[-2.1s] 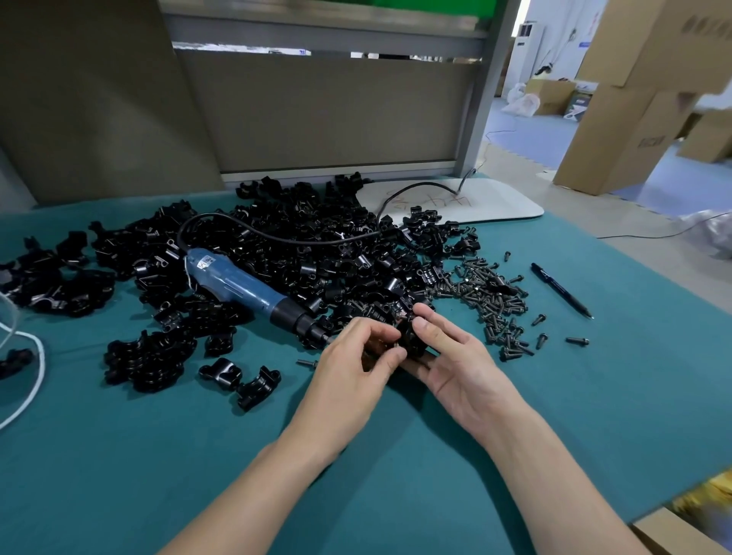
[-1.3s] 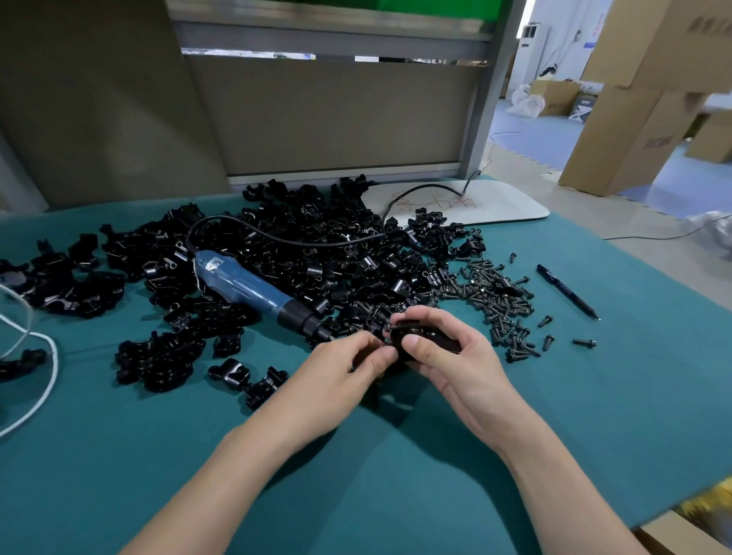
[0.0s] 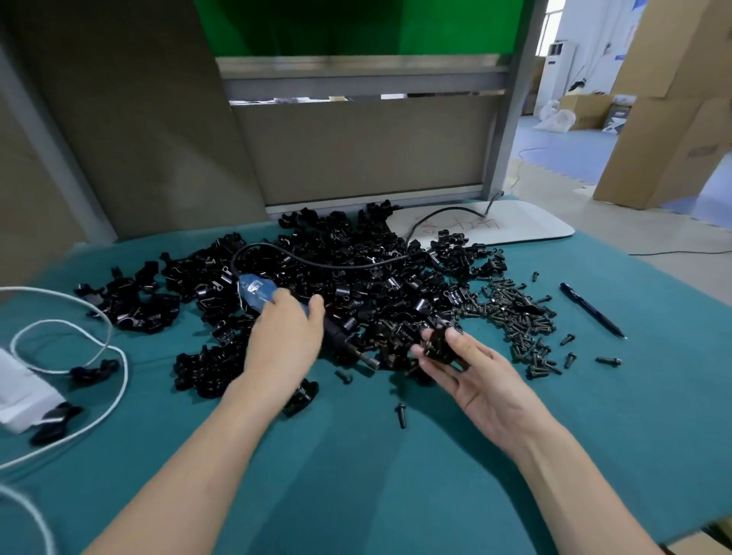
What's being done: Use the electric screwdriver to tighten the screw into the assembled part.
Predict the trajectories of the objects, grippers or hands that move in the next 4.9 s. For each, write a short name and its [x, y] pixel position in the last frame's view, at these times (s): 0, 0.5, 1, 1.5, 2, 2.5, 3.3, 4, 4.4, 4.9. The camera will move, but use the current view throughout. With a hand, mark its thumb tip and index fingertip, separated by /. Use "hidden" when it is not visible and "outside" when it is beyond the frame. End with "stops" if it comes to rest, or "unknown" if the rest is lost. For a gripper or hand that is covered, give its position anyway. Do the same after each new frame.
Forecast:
blue electric screwdriver: [300, 317] [309, 309] [335, 265] [338, 278] [343, 290] [345, 291] [345, 285] [302, 273] [335, 283] [342, 284]
black plastic clamp assembly: [444, 348] [457, 344] [461, 337] [451, 341] [457, 340] [465, 337] [460, 347] [462, 339] [448, 347] [446, 356]
left hand: [316, 291]/[293, 301] [315, 286]/[298, 294] [345, 232]/[339, 243] [346, 249]/[339, 258] [350, 266]/[342, 270] [353, 268]/[346, 273] [355, 263]/[349, 269] [309, 249]/[306, 257] [338, 254]/[334, 265] [348, 255]/[342, 263]
right hand: [446, 335]/[424, 334] [458, 330]/[439, 328] [458, 325]/[444, 323] [445, 332]/[435, 328] [447, 330]/[442, 321] [459, 329]/[451, 324] [458, 332]/[445, 331] [452, 339]/[450, 321] [412, 344]/[433, 353] [410, 349]/[435, 366]

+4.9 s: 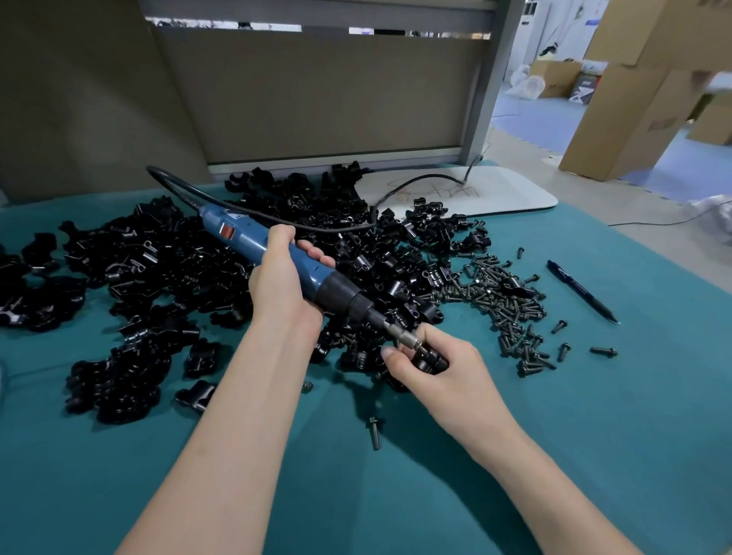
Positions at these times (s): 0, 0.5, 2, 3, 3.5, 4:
blue electric screwdriver: [297, 268] [300, 262] [295, 240] [301, 261] [303, 224] [303, 246]
left hand: [305, 229]/[298, 240] [314, 223]/[302, 234] [322, 211]/[310, 221] [319, 229]/[307, 238] [332, 200]/[320, 210] [327, 217]/[313, 227]
right hand: [384, 350]/[416, 370] [393, 356]/[428, 373] [400, 363]/[426, 377] [392, 368]/[422, 378] [406, 366]/[425, 376] [398, 369]/[432, 379]

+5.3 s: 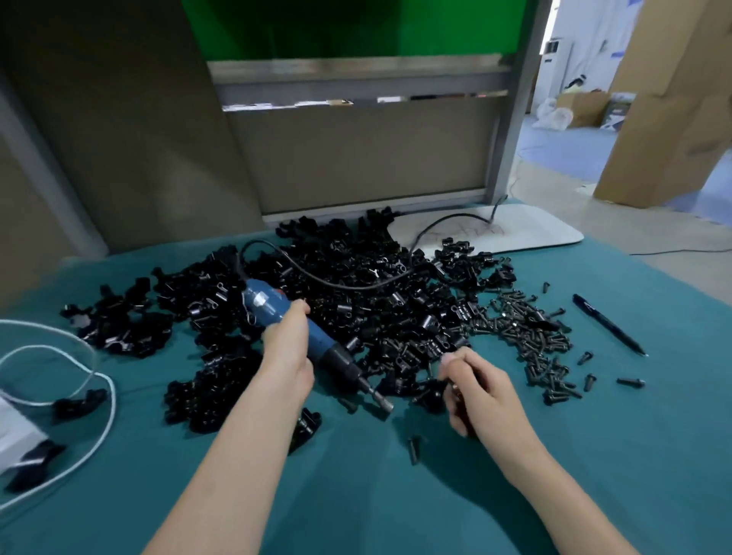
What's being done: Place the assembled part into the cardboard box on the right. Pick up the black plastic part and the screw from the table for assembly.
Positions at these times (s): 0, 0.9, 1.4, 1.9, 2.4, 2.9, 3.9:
black plastic clamp assembly: [456, 391] outside hidden hidden hidden hidden hidden
black plastic clamp half: hidden hidden hidden hidden hidden [326, 263] [137, 349]
left hand: [308, 305]/[298, 314] outside outside [344, 314]/[343, 296] [359, 311]/[356, 305] [332, 269]/[326, 241] [154, 339]/[133, 323]
right hand: [442, 355]/[443, 385] outside outside [399, 346]/[403, 316] [419, 344]/[415, 324] [470, 267]/[493, 251] [165, 290]/[168, 263]

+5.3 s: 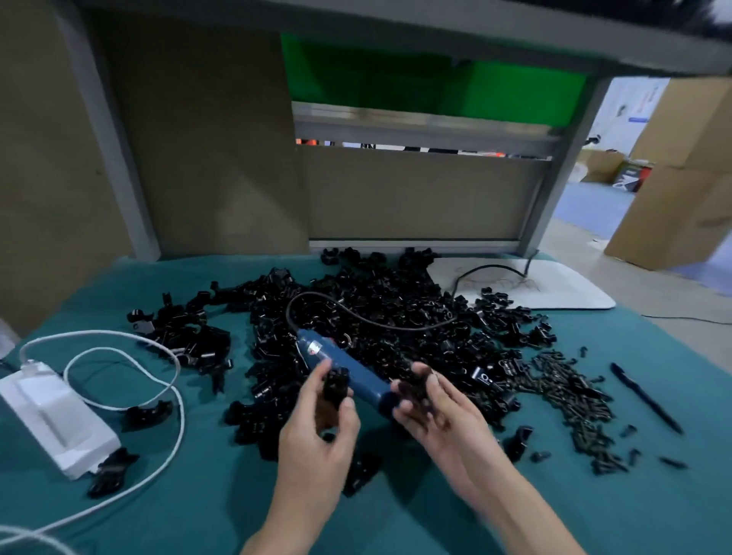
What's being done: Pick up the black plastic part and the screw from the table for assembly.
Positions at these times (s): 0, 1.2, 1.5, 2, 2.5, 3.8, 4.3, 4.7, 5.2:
black plastic clamp half: [335, 385] [422, 437] [428, 441] [538, 424] [665, 450] [531, 479] [525, 486] [523, 489] [519, 492]
black plastic clamp bracket: [419, 395] [438, 438] [443, 440] [547, 420] [675, 448] [547, 476] [544, 482] [542, 487] [540, 490]
left hand: [352, 398]/[336, 357] [419, 459]/[414, 407] [425, 463]/[422, 414] [440, 451]/[444, 425] [569, 427]/[557, 410] [493, 459]/[495, 442] [492, 458]/[495, 446] [510, 466]/[510, 469] [499, 464]/[506, 477]
right hand: [425, 382]/[405, 373] [441, 435]/[420, 413] [440, 436]/[421, 421] [566, 418]/[530, 401] [691, 445]/[673, 441] [537, 461]/[516, 445] [534, 474]/[512, 450] [522, 480]/[509, 464] [518, 487]/[508, 470]

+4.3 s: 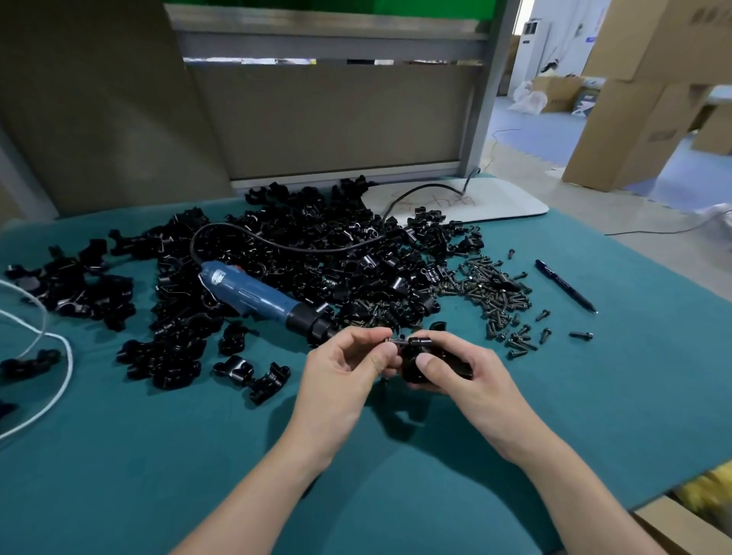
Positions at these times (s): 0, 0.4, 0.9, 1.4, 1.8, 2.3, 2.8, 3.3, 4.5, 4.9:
black plastic clamp half: [414, 364] [412, 368] [409, 371] [407, 371] [407, 369] [409, 370] [457, 336] [459, 333] [446, 346] [445, 346]
black plastic clamp bracket: [431, 357] [430, 362] [428, 366] [426, 367] [426, 365] [429, 364] [466, 334] [468, 331] [457, 344] [454, 344]
left hand: [388, 347]/[391, 335] [403, 350]/[404, 353] [394, 351]/[400, 361] [390, 349]/[394, 367] [392, 348]/[395, 363] [395, 365]/[397, 360] [361, 297]/[365, 300] [369, 304]/[381, 292] [422, 342]/[432, 333] [434, 350]/[436, 355]
right hand: [420, 350]/[404, 335] [412, 360]/[399, 347] [408, 367]/[396, 353] [406, 369]/[394, 354] [406, 365]/[397, 350] [405, 367]/[397, 345] [468, 318]/[447, 315] [467, 316]/[450, 313] [453, 324]/[429, 327] [451, 330]/[430, 321]

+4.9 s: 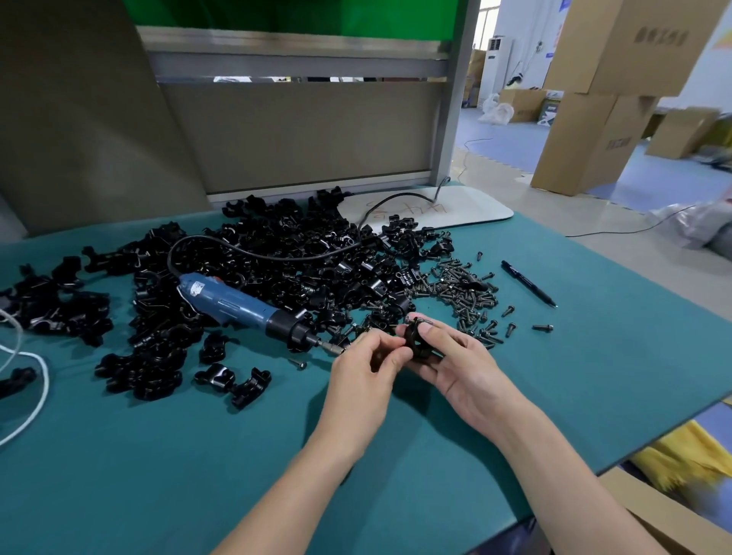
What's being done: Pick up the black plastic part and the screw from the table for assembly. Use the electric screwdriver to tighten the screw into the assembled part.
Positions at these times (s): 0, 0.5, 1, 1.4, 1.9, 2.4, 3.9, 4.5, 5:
blue electric screwdriver: [245, 309] [245, 309] [245, 309] [245, 309] [249, 309] [270, 278] [276, 269] stops
black plastic clamp half: [416, 342] [415, 347] [412, 348] [408, 347] [390, 311] [387, 304] [389, 301] stops
black plastic clamp bracket: [424, 340] [423, 343] [420, 345] [416, 344] [399, 308] [395, 303] [397, 296] stops
left hand: [407, 347]/[408, 351] [400, 356]/[406, 356] [400, 356]/[400, 356] [399, 349]/[398, 360] [251, 292]/[213, 294] [281, 261]/[272, 269] [282, 241]/[274, 248] [286, 242]/[277, 249] [289, 239]/[280, 246]
right hand: [421, 327]/[402, 320] [414, 330]/[398, 323] [413, 332]/[397, 324] [411, 336]/[392, 328] [399, 294]/[381, 293] [396, 287]/[379, 284] [394, 288]/[384, 279] stops

